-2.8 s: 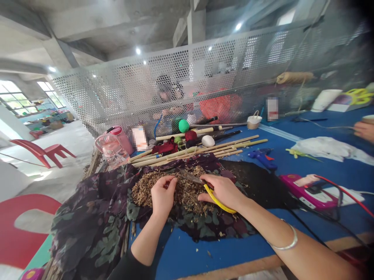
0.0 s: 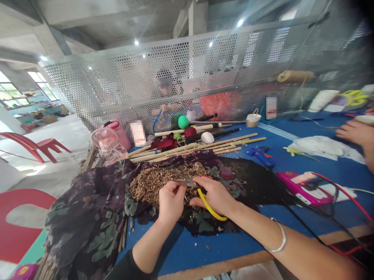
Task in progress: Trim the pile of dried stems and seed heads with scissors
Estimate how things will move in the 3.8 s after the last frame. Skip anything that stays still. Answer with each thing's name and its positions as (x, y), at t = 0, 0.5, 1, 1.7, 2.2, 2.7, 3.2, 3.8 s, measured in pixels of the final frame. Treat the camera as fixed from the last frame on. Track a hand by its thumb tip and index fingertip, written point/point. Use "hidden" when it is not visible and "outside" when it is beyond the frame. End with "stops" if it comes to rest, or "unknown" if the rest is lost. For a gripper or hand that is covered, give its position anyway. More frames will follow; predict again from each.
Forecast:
scissors with yellow and red handles: (198, 187) (198, 185) (198, 186) (198, 186) (215, 169) (211, 171) (206, 178) (198, 185)
small dried stem piece: hidden hidden hidden hidden hidden hidden (177, 177) (179, 184)
left hand: (185, 184)/(187, 185) (184, 182)/(186, 186) (182, 185)/(185, 182) (183, 184)/(186, 189) (189, 189)/(192, 185) (182, 199)/(189, 201) (179, 178)/(178, 177) (182, 181)/(178, 178)
right hand: (190, 201)/(191, 182) (191, 196)/(193, 182) (190, 204)/(192, 179) (192, 197)/(192, 184) (206, 175)/(207, 166) (204, 178)/(204, 169) (199, 184)/(199, 172) (191, 201)/(191, 179)

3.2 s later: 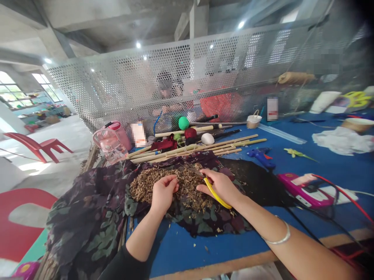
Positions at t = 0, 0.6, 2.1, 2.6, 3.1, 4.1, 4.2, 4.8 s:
scissors with yellow and red handles: (206, 179) (197, 186) (197, 186) (196, 186) (218, 167) (214, 169) (212, 172) (199, 184)
small dried stem piece: (176, 177) (179, 184) (179, 184) (178, 181) hidden hidden hidden hidden
left hand: (179, 179)/(177, 178) (182, 181)/(178, 179) (184, 182)/(174, 179) (182, 181)/(174, 181) (180, 182)/(178, 182) (188, 182)/(189, 183) (181, 180)/(182, 181) (178, 178)/(176, 180)
right hand: (198, 185)/(199, 173) (190, 202)/(191, 180) (188, 202)/(190, 181) (189, 198)/(190, 184) (208, 172)/(209, 166) (206, 175)/(207, 169) (204, 177)/(204, 170) (192, 197)/(193, 178)

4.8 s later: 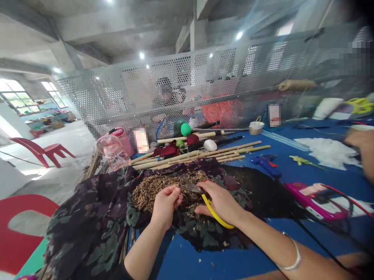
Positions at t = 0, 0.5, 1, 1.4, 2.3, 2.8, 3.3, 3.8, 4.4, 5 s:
small dried stem piece: (179, 187) (177, 185) (183, 192) (183, 192) (185, 194) (185, 194) (186, 195) (186, 193) (188, 198) (186, 199)
left hand: (182, 187)/(180, 188) (177, 187)/(177, 185) (185, 191)/(184, 189) (182, 193)/(183, 188) (188, 192)/(186, 190) (190, 192)/(189, 192) (189, 193)/(189, 194) (188, 191)/(188, 197) (190, 198)/(188, 194) (189, 199)/(190, 199)
right hand: (196, 208)/(197, 187) (197, 205)/(199, 185) (195, 213)/(195, 189) (195, 215)/(195, 188) (194, 216)/(194, 189) (193, 217)/(193, 190) (195, 209)/(196, 192) (194, 206)/(195, 196) (195, 219)/(195, 191) (196, 213)/(198, 198)

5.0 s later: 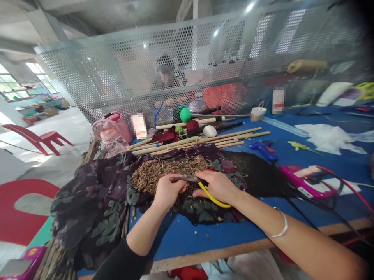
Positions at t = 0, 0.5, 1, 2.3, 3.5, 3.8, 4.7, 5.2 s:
scissors with yellow and red handles: (200, 181) (200, 177) (203, 173) (206, 171) (198, 179) (198, 180) (213, 166) (215, 167)
small dried stem piece: (185, 180) (183, 174) (180, 172) hidden hidden hidden hidden hidden
left hand: (187, 180)/(188, 181) (185, 173)/(185, 178) (182, 172)/(181, 172) (184, 182)/(187, 184) (183, 174)/(176, 167) (185, 174)/(178, 167) (176, 173)/(178, 167) (163, 168)/(166, 167)
right hand: (194, 193)/(196, 180) (195, 184)/(196, 176) (197, 182)/(197, 169) (200, 178)/(201, 167) (192, 191)/(192, 175) (192, 191)/(194, 179) (204, 175)/(205, 162) (205, 173)/(206, 158)

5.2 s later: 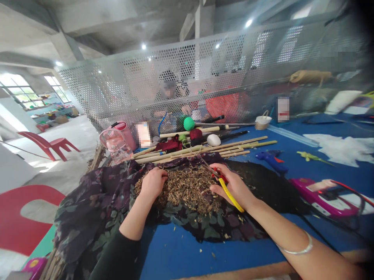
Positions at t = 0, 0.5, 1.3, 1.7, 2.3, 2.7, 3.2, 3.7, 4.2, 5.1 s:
scissors with yellow and red handles: (220, 178) (214, 181) (204, 186) (200, 189) stops
small dried stem piece: hidden (169, 171) (183, 182) (184, 185) stops
left hand: (166, 177)/(169, 177) (169, 171)/(168, 172) (182, 182)/(177, 180) (184, 185)/(179, 182) (190, 186)/(181, 187) (189, 185)/(181, 187) (188, 187)/(178, 187) (190, 187)/(178, 189) (189, 186)/(178, 190) (190, 186)/(180, 191)
right hand: (209, 184)/(210, 168) (204, 188)/(206, 175) (199, 194)/(198, 179) (194, 206)/(196, 181) (194, 204)/(197, 184) (195, 201)/(197, 188) (194, 205)/(197, 184) (193, 207)/(196, 181) (194, 210)/(196, 181) (195, 205)/(199, 190)

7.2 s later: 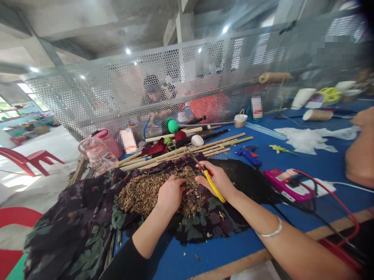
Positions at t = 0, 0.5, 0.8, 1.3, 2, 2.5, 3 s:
scissors with yellow and red handles: (205, 170) (202, 173) (191, 183) (186, 190) (184, 191) (179, 181) (180, 184)
left hand: (183, 188)/(185, 184) (180, 183)/(182, 185) (172, 183)/(172, 186) (173, 187)/(172, 186) (172, 188)/(175, 191) (172, 195)/(176, 197) (172, 194)/(175, 190)
right hand: (196, 178)/(197, 168) (194, 181)/(194, 170) (186, 195)/(186, 177) (179, 209)/(180, 184) (179, 203)/(181, 193) (173, 189)/(171, 181) (174, 190)/(171, 181)

